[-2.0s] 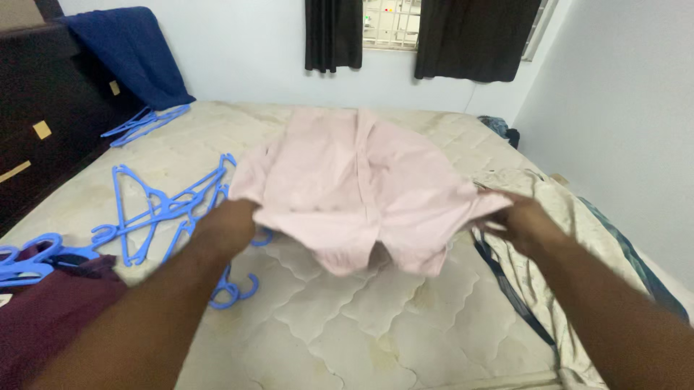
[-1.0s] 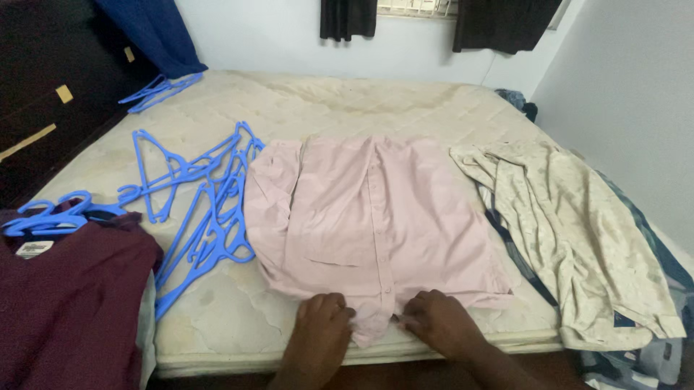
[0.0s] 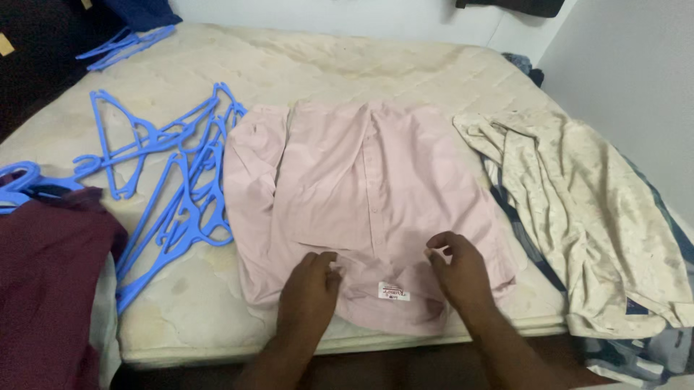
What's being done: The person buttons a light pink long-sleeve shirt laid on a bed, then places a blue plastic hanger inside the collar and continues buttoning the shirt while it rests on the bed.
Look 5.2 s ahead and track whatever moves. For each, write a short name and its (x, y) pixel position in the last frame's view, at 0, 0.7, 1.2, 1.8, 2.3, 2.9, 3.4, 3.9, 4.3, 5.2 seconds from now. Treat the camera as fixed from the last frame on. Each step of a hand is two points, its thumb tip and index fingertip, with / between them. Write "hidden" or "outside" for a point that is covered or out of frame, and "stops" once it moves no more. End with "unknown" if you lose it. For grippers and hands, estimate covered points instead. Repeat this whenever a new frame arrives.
left hand: (340, 272)/(332, 256) (372, 302)/(382, 285) (396, 309)/(391, 265) (369, 280)/(372, 278) (381, 281)/(375, 273) (373, 276)/(372, 268) (374, 279)/(371, 271) stops
right hand: (428, 252)/(432, 245) (407, 277)/(408, 272) (391, 281)/(390, 276) (389, 286)/(395, 264) (395, 274)/(389, 266) (390, 270)/(386, 262) (389, 275)/(385, 271) (389, 280)/(391, 283) (385, 274)/(387, 276) (385, 274)/(381, 284)

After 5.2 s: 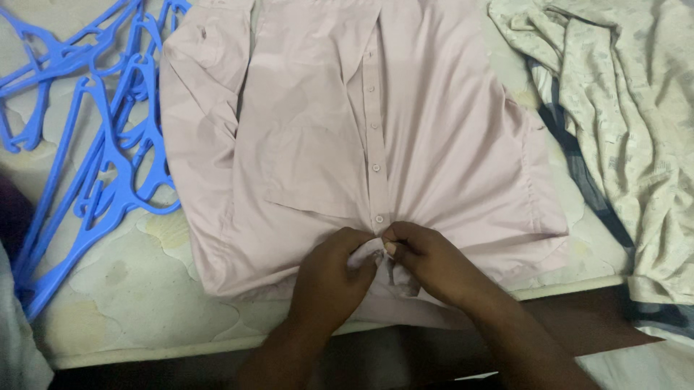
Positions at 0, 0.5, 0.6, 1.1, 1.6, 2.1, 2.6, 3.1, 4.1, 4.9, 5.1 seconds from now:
left hand: (375, 258)/(370, 240) (373, 258)/(372, 245) (371, 261)/(372, 244) (376, 261)/(371, 244) (373, 250)/(369, 244) (371, 243)/(374, 241) (345, 242)/(352, 238) (346, 241)/(367, 232) (365, 243)/(367, 234) (369, 259)/(368, 244) (371, 262)/(370, 246)
right hand: (386, 245)/(381, 255) (387, 248)/(383, 257) (387, 247)/(384, 258) (387, 249)/(384, 257) (385, 263)/(387, 259) (385, 257)/(382, 253) (413, 226)/(413, 221) (415, 233)/(398, 240) (389, 245)/(384, 230) (381, 245)/(376, 244) (382, 248)/(378, 251)

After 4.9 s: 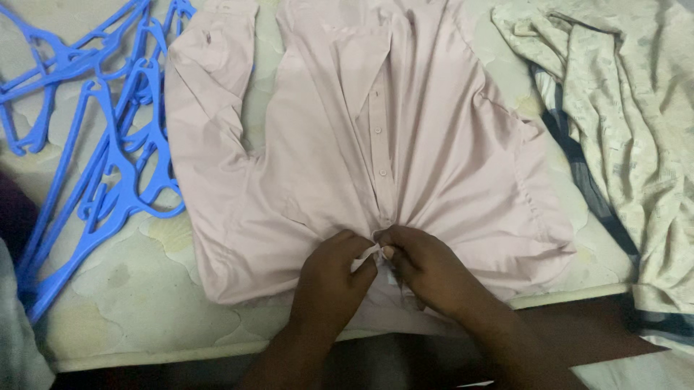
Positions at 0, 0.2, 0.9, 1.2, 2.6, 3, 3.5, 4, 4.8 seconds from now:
left hand: (372, 263)/(371, 248) (374, 266)/(374, 250) (361, 249)/(358, 238) (341, 249)/(359, 221) (373, 253)/(375, 233) (371, 259)/(373, 238) (375, 264)/(375, 238) (365, 254)/(362, 234) (364, 252)/(391, 215)
right hand: (384, 248)/(380, 248) (385, 252)/(381, 254) (391, 241)/(385, 257) (388, 250)/(395, 231) (391, 247)/(388, 240) (387, 248)/(387, 253) (392, 251)/(390, 252) (399, 252)/(392, 256) (410, 233)/(416, 213)

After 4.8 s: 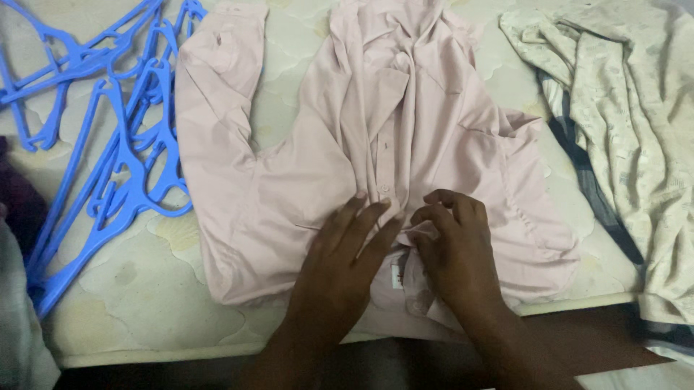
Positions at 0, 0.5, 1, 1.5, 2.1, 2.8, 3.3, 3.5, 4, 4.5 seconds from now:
left hand: (368, 255)/(396, 219) (351, 261)/(371, 247) (369, 261)/(374, 243) (371, 260)/(372, 245) (373, 261)/(374, 248) (375, 261)/(374, 242) (375, 252)/(370, 241) (369, 255)/(370, 240) (357, 244)/(358, 228) (338, 254)/(364, 227)
right hand: (414, 237)/(420, 218) (394, 251)/(397, 232) (401, 249)/(393, 238) (386, 261)/(390, 241) (388, 252)/(388, 257) (385, 252)/(385, 258) (388, 256)/(388, 253) (389, 262)/(387, 255) (390, 257)/(386, 243) (427, 235)/(429, 221)

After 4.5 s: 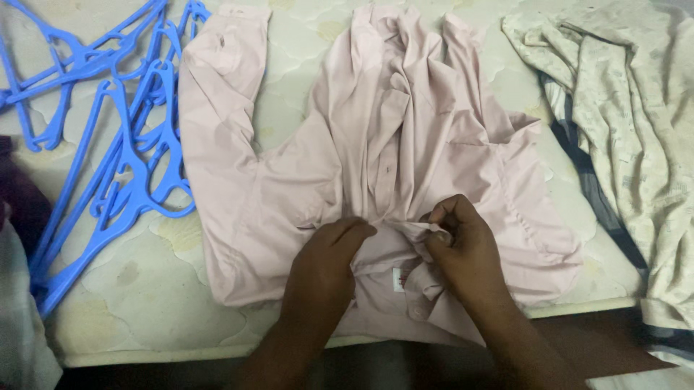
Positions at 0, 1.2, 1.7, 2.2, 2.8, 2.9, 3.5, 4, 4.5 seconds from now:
light pink long-sleeve shirt: (385, 171) (387, 175) (388, 173) (387, 175) (385, 174) (384, 173) (386, 177) (387, 178) (387, 187)
left hand: (340, 256)/(366, 228) (362, 250)/(371, 238) (381, 256)/(382, 239) (375, 263)/(372, 248) (359, 249)/(368, 235) (358, 244)/(366, 234) (349, 252)/(354, 232) (342, 245)/(347, 237) (308, 234)/(316, 206)
right hand: (429, 237)/(431, 223) (397, 258)/(392, 247) (393, 251)/(397, 242) (393, 253)/(389, 246) (385, 254)/(387, 254) (397, 239)/(397, 237) (416, 248)/(413, 225) (432, 236)/(436, 229) (457, 229)/(462, 214)

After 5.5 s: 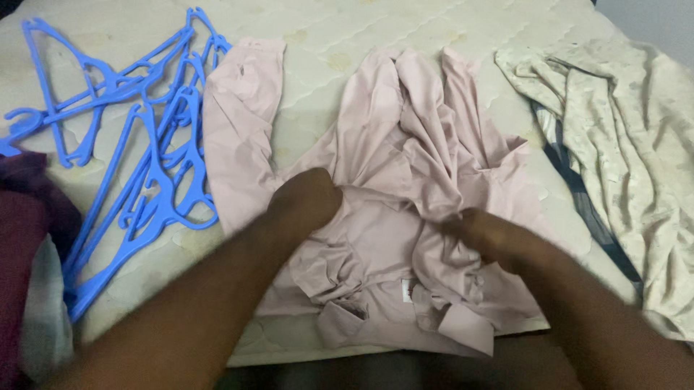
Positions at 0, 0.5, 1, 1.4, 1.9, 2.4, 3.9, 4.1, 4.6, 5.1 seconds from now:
light pink long-sleeve shirt: (385, 204) (392, 195) (380, 192) (389, 192) (389, 192) (389, 192) (380, 187) (381, 188) (381, 190) (385, 194)
blue plastic hanger: (143, 181) (143, 181) (143, 181) (143, 181) (154, 186) (139, 146) (402, 266) (400, 267) (385, 255) (403, 261)
left hand: (334, 193)/(328, 202) (389, 88)/(364, 41) (343, 267)/(346, 250) (233, 231)/(209, 202) (214, 207)/(202, 205) (210, 207)/(197, 195) (424, 336)/(425, 310) (384, 311)/(390, 289) (368, 310)/(353, 263) (332, 270)/(323, 259)
right hand: (439, 220)/(440, 237) (438, 60)/(447, 31) (394, 263)/(397, 221) (397, 271)/(400, 233) (400, 272)/(400, 227) (423, 291)/(426, 243) (463, 250)/(457, 245) (459, 255)/(458, 251) (389, 307)/(386, 270) (431, 308)/(428, 278)

